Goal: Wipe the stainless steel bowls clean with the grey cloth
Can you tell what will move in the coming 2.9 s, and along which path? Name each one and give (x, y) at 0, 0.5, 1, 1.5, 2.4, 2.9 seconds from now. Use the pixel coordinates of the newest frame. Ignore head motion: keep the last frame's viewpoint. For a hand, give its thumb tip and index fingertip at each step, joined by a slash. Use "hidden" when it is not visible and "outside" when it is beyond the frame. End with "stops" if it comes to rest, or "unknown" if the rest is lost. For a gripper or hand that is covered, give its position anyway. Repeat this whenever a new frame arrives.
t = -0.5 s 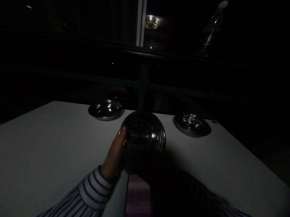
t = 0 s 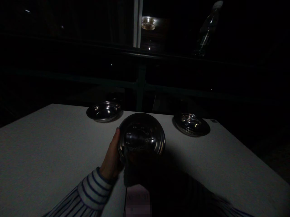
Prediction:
stainless steel bowl: (141, 142) (146, 144) (150, 147) (143, 141) (144, 144) (143, 148)
grey cloth: hidden (132, 165) (148, 139) (146, 155) (158, 133) (139, 141)
left hand: (121, 129)/(134, 127) (125, 131)/(145, 135) (131, 131)/(143, 130) (122, 128)/(136, 128) (130, 133)/(138, 136) (130, 136)/(132, 137)

